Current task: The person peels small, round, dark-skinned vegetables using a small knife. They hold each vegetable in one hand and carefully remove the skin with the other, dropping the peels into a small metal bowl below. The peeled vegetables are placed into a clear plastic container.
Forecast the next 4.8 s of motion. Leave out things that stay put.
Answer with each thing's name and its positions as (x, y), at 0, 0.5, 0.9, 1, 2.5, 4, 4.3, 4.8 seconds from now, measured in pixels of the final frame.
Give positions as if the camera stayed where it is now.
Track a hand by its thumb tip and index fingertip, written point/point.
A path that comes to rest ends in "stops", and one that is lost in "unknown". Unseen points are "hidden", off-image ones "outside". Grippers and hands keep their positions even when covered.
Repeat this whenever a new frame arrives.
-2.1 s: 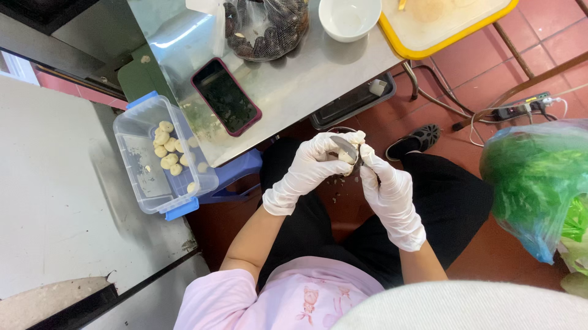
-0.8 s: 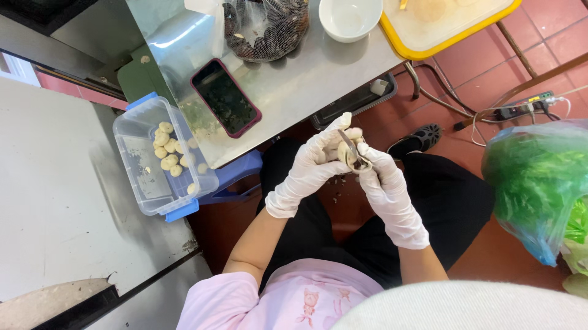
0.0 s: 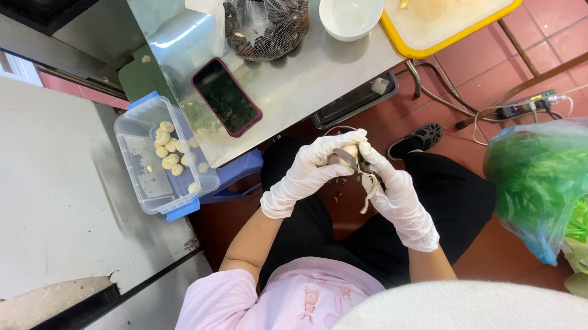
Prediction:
small paring knife: (353, 161) (364, 155) (352, 159) (353, 157) (350, 154) (354, 161) (354, 152) (361, 153)
right hand: (362, 178)/(366, 148) (367, 177)/(367, 154) (359, 175)/(365, 147) (358, 174)/(365, 147) (360, 176)/(364, 152) (357, 176)/(368, 142) (359, 171)/(364, 143) (358, 166)/(366, 144)

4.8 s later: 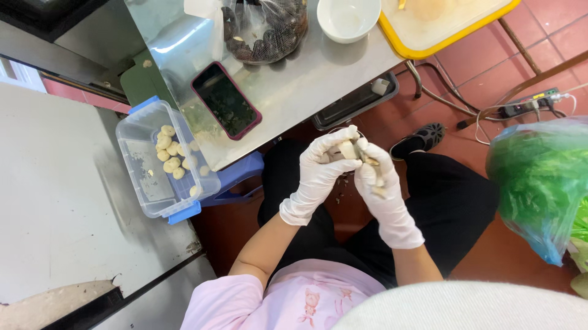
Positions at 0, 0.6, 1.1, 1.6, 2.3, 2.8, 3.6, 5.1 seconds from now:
small round vegetable (water chestnut): (348, 149) (345, 145) (347, 145) (344, 142) (349, 144) (344, 144) (336, 143) (329, 142)
left hand: (356, 163)/(351, 132) (352, 157)/(350, 126) (355, 152)/(351, 128) (345, 149)/(349, 123) (351, 147)/(355, 125) (340, 145)/(350, 124) (332, 147)/(339, 119) (331, 148)/(329, 124)
right hand: (357, 165)/(365, 143) (362, 169)/(366, 143) (359, 164)/(365, 142) (362, 171)/(366, 140) (361, 162)/(364, 144) (360, 170)/(363, 144) (365, 175)/(366, 150) (361, 178)/(358, 152)

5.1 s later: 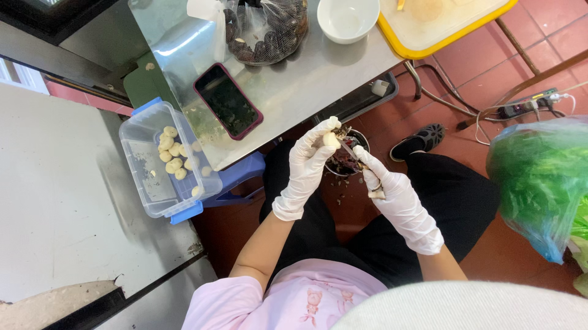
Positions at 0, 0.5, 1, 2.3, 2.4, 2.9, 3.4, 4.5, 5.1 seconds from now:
small round vegetable (water chestnut): (331, 141) (332, 143) (333, 138) (336, 146) (336, 149) (344, 152) (342, 148) (345, 151) (279, 161)
left hand: (333, 148)/(330, 124) (337, 149)/(332, 122) (337, 141)/(333, 118) (346, 160)/(342, 126) (346, 160)/(341, 128) (346, 157)/(357, 149) (346, 158)/(340, 126) (346, 158)/(349, 142) (271, 164)/(281, 134)
right hand: (362, 177)/(359, 151) (370, 177)/(364, 152) (368, 182)/(364, 146) (364, 185)/(364, 152) (362, 181)/(363, 152) (362, 174)/(363, 150) (363, 173)/(359, 148) (361, 173)/(364, 148) (347, 162)/(348, 155)

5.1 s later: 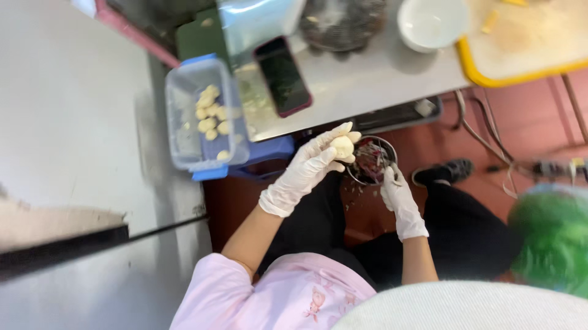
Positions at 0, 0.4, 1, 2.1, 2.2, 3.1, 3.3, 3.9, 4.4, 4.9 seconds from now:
small paring knife: (388, 165) (374, 166) (382, 165) (385, 160) (385, 161) (394, 162) (404, 158) (494, 181) (492, 192) (403, 182)
small round vegetable (water chestnut): (342, 147) (186, 119) hidden hidden hidden hidden hidden hidden hidden hidden
small round vegetable (water chestnut): hidden hidden hidden hidden hidden outside outside (430, 174) (425, 170) (399, 167)
left hand: (336, 147)/(350, 122) (192, 116)/(182, 100) outside outside outside outside outside (415, 178)/(430, 161) (421, 189)/(437, 154) (396, 183)/(405, 147)
right hand: (387, 171)/(388, 165) (371, 169)/(373, 158) (377, 164)/(380, 155) (380, 165)/(382, 160) (381, 163)/(383, 159) (388, 166)/(389, 160) (397, 171)/(405, 160) (424, 189)/(539, 155) (447, 189)/(517, 166) (408, 206)/(422, 173)

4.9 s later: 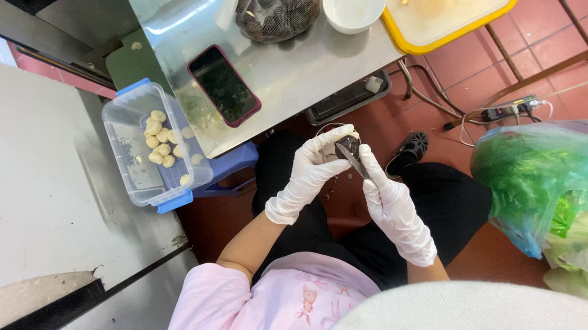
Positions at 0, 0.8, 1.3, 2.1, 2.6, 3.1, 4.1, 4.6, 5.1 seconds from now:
small paring knife: (354, 160) (357, 162) (358, 155) (356, 153) (364, 156) (353, 146) (359, 136) stops
small round vegetable (water chestnut): (347, 148) (351, 155) (353, 156) (346, 147) (350, 148) (342, 141) (351, 132) stops
left hand: (348, 163)/(348, 127) (351, 174)/(350, 140) (353, 171)/(348, 144) (346, 162)/(343, 133) (344, 153)/(355, 133) (351, 155)/(346, 124) (354, 146)/(348, 115) (347, 142)/(355, 120) (356, 152)/(351, 118)
right hand: (364, 182)/(367, 148) (364, 181)/(368, 155) (366, 169)/(371, 146) (360, 169)/(365, 140) (364, 168)/(363, 146) (358, 166)/(362, 137) (363, 153)/(369, 128) (369, 155)/(372, 130) (367, 154)/(374, 129)

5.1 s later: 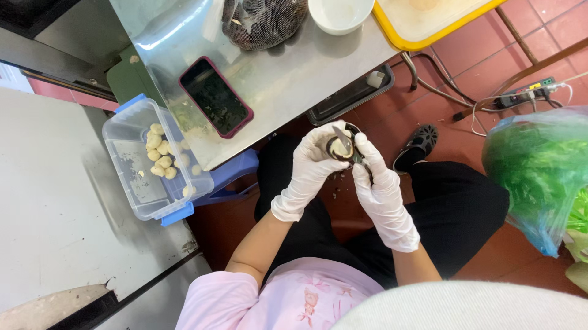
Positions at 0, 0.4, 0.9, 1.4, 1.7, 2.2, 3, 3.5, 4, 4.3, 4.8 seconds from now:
small paring knife: (350, 147) (352, 156) (356, 145) (375, 147) (363, 155) (347, 167) (349, 156) (365, 148) (359, 156) stops
small round vegetable (water chestnut): (340, 148) (340, 153) (340, 145) (340, 144) (337, 150) (345, 161) (347, 168) (339, 157) (346, 148) (346, 151) (345, 160)
left hand: (346, 164)/(339, 130) (336, 163)/(346, 134) (350, 164)/(344, 123) (346, 166)/(338, 125) (333, 156)/(339, 133) (337, 158)/(342, 148) (341, 161)/(347, 156) (330, 168)/(341, 137) (343, 157)/(342, 129) (346, 165)/(342, 139) (341, 169)/(342, 144)
right hand: (358, 165)/(363, 140) (360, 174)/(360, 148) (363, 170)/(356, 152) (380, 173)/(374, 147) (368, 174)/(363, 149) (360, 183)/(361, 155) (362, 175)/(362, 161) (371, 171)/(366, 154) (361, 175)/(366, 145) (358, 177)/(365, 147) (361, 178)/(365, 152)

